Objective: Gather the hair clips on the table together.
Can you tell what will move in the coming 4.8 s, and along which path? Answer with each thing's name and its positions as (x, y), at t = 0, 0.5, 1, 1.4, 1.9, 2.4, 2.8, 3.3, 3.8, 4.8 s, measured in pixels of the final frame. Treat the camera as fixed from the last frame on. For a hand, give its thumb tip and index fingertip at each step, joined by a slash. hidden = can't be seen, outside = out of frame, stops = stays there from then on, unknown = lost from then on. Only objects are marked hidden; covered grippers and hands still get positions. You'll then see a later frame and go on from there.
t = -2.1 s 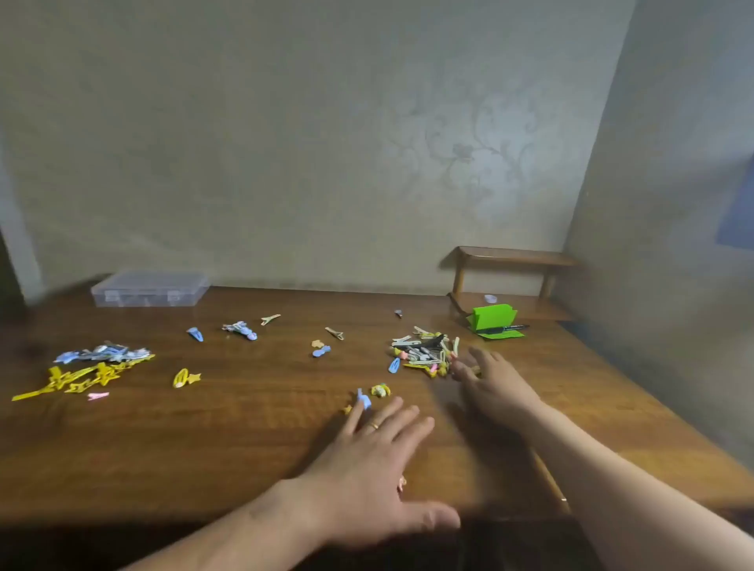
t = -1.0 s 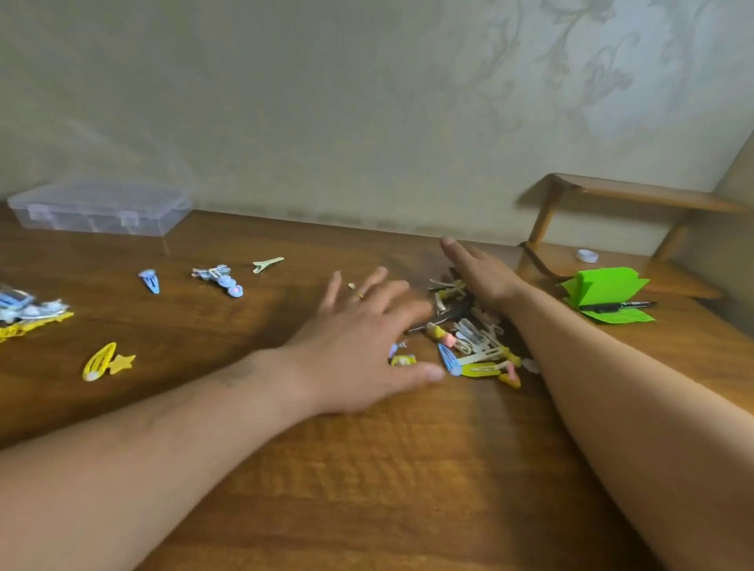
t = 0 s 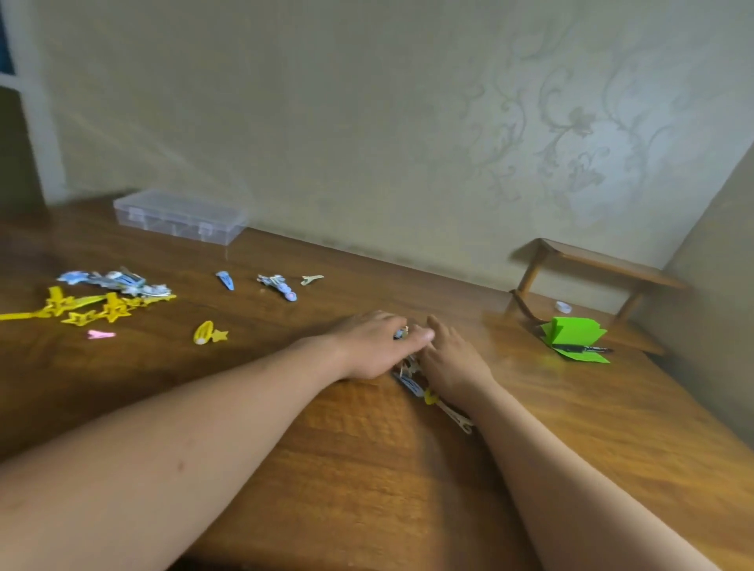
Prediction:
pile of colorful hair clips: (417, 377) (348, 360) (321, 330) (317, 337) (304, 338) (291, 330) (286, 332) (286, 334) (312, 337) (334, 348)
left hand: (432, 330)/(405, 321) (396, 409)/(347, 308) (336, 322)/(290, 273) (286, 269)/(283, 269) (271, 267)/(289, 266) (123, 259)/(106, 248) (238, 287)/(243, 288) (280, 333)/(258, 278) (334, 357)/(313, 279) (363, 276)/(353, 282)
right hand: (417, 335)/(420, 318) (343, 316)/(339, 316) (332, 271)/(330, 274) (293, 254)/(284, 282) (328, 311)/(345, 306) (292, 295)/(326, 288) (292, 295)/(321, 285) (329, 290)/(347, 284) (311, 269)/(311, 279) (340, 373)/(385, 307)

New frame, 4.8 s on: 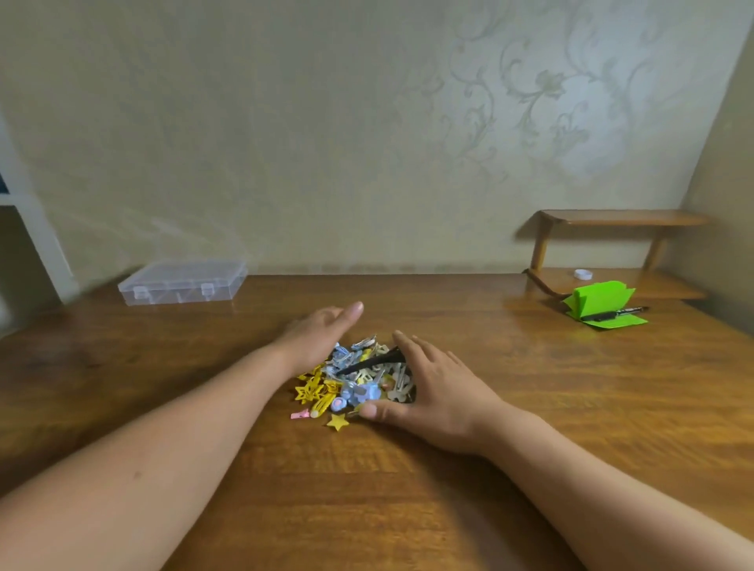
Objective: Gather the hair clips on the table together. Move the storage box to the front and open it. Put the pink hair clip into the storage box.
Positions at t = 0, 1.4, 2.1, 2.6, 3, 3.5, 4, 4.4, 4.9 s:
pile of colorful hair clips: (353, 379) (366, 393) stops
clear plastic storage box: (184, 283) (231, 282) (440, 311) (437, 313) (432, 313) (422, 323) stops
left hand: (364, 301)/(357, 306) (196, 293)/(183, 279) (407, 304)/(396, 299) (441, 311)/(431, 284) (406, 248)/(392, 262) (381, 253)/(374, 265) (346, 277)/(343, 277) (311, 315)/(318, 315) (309, 311)/(318, 314)
right hand: (361, 408)/(394, 326) (264, 306)/(271, 272) (471, 336)/(508, 293) (470, 333)/(503, 286) (470, 326)/(487, 338) (460, 333)/(489, 352) (469, 310)/(482, 311) (408, 355)/(395, 342) (424, 347)/(415, 343)

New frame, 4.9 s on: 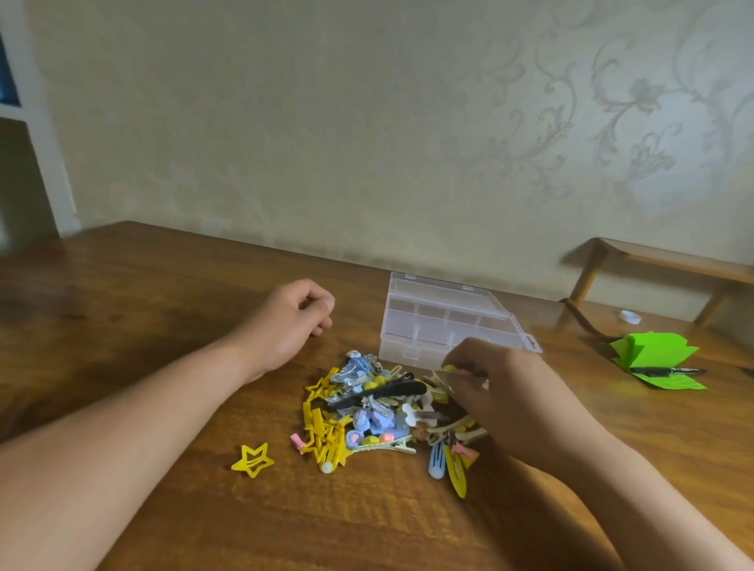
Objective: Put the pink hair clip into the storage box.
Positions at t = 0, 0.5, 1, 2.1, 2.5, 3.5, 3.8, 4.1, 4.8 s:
pink flower hair clip: (457, 372) (454, 298) hidden (394, 318) stops
pink decorated hair clip: hidden (460, 397) (460, 397) (456, 385) (454, 381) (410, 318) (410, 310) (412, 330) (412, 330)
left hand: (326, 301)/(335, 305) (356, 314)/(354, 331) (353, 308)/(346, 332) (352, 318)/(350, 339) (351, 318)/(347, 338) (349, 308)/(342, 332) (350, 311)/(341, 335) (354, 320)/(341, 342) (354, 304)/(349, 335)
right hand: (457, 371)/(446, 364) (450, 291)/(451, 290) (396, 309)/(410, 314) (461, 378)/(430, 362) (458, 380)/(427, 365) (413, 311)/(415, 315) (412, 301)/(415, 307) (440, 286)/(437, 289) (465, 351)/(463, 358)

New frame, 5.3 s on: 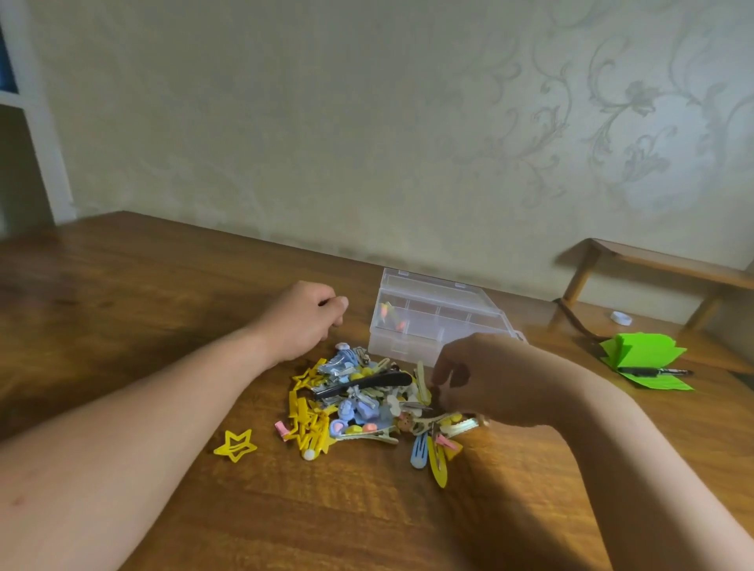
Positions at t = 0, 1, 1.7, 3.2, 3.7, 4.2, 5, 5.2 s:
pale green hair clip with yellow tip: (422, 383) (422, 383) (428, 398) (416, 326) stops
left hand: (344, 295)/(340, 325) (344, 296)/(323, 322) (346, 298)/(318, 325) (345, 299)/(323, 325) (344, 299)/(322, 328) (340, 302)/(324, 333) stops
right hand: (441, 387)/(433, 384) (411, 285)/(412, 296) (427, 372)/(438, 377) (432, 294)/(432, 306) (417, 359)/(394, 347) (424, 356)/(401, 355) (424, 370)/(431, 370) (426, 373)/(426, 361)

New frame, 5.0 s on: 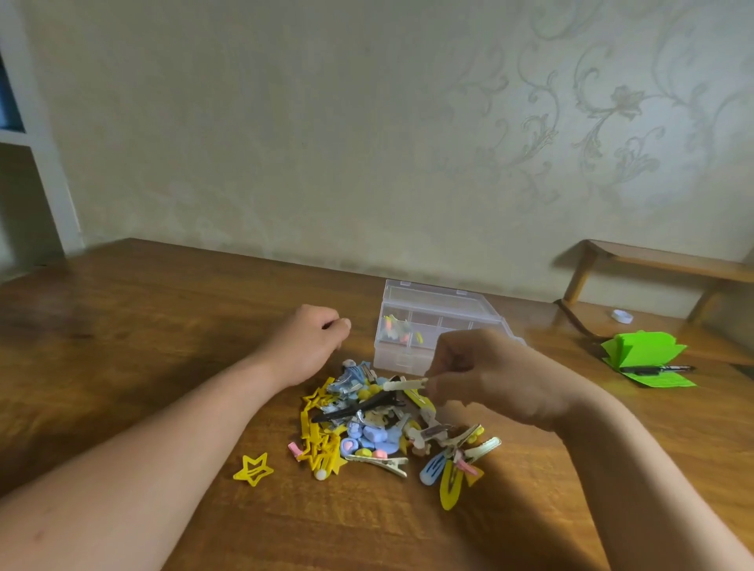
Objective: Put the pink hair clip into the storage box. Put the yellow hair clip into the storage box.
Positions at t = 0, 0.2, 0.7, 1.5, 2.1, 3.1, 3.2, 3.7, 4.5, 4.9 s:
cream alligator hair clip: (404, 385) (405, 386) (438, 295) hidden hidden hidden hidden hidden hidden hidden
pale decorated alligator hair clip: (429, 418) (429, 418) (429, 418) (429, 418) (424, 416) (412, 326) (417, 333) stops
yellow snap hair clip: (418, 398) (418, 398) (418, 398) (418, 398) (418, 398) (418, 398) (418, 398) (418, 398) (447, 315) (455, 323)
yellow beaded alligator hair clip: hidden hidden hidden hidden hidden hidden hidden hidden (416, 283) (430, 303)
right hand: (428, 385)/(435, 385) (430, 388)/(429, 376) (443, 302)/(445, 312) (435, 315)/(431, 329) (414, 404)/(438, 414) (413, 313)/(428, 321) (418, 301)/(430, 316) (418, 373)/(425, 384) (449, 305)/(454, 325) (463, 322)/(469, 332)

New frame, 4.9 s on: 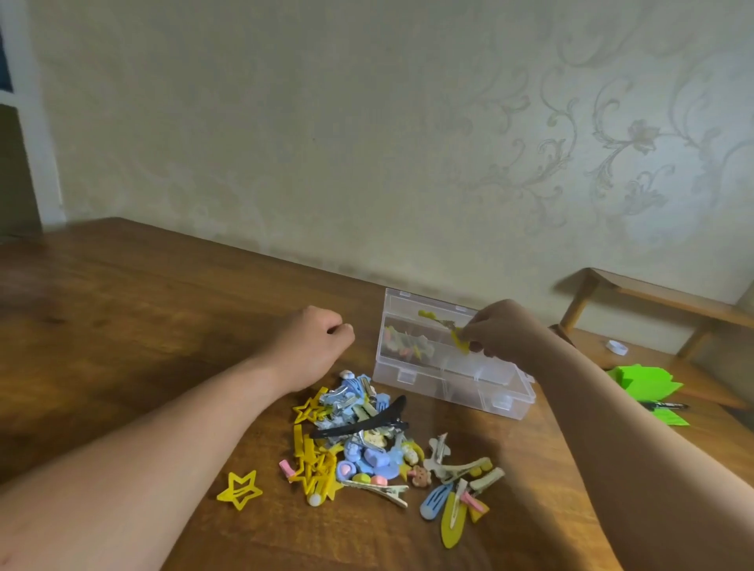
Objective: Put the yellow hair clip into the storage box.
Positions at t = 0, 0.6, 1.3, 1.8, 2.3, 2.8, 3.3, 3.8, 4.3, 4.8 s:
yellow snap hair clip: (459, 340) (378, 336) (330, 294) (387, 289) (453, 338) (448, 355) (448, 355) (448, 355) (448, 355) hidden
yellow beaded alligator hair clip: (434, 317) (346, 313) (346, 310) (350, 313) (349, 314) (350, 315) (367, 326) (480, 315) (469, 358) (459, 353)
left hand: (346, 324)/(326, 351) (353, 313)/(360, 299) (356, 311)/(339, 336) (360, 316)/(350, 336) (359, 312)/(333, 344) (362, 313)/(334, 341) (358, 335)/(358, 330) (345, 323)/(349, 289) (343, 321)/(349, 298) (336, 319)/(345, 314)
right hand: (466, 340)/(472, 351) (379, 324)/(387, 335) (371, 295)/(363, 292) (388, 285)/(394, 297) (461, 348)/(465, 350) (467, 307)/(464, 320) (375, 339)/(374, 343) (484, 333)/(480, 333) (465, 355)/(479, 360) (444, 403)/(422, 398)

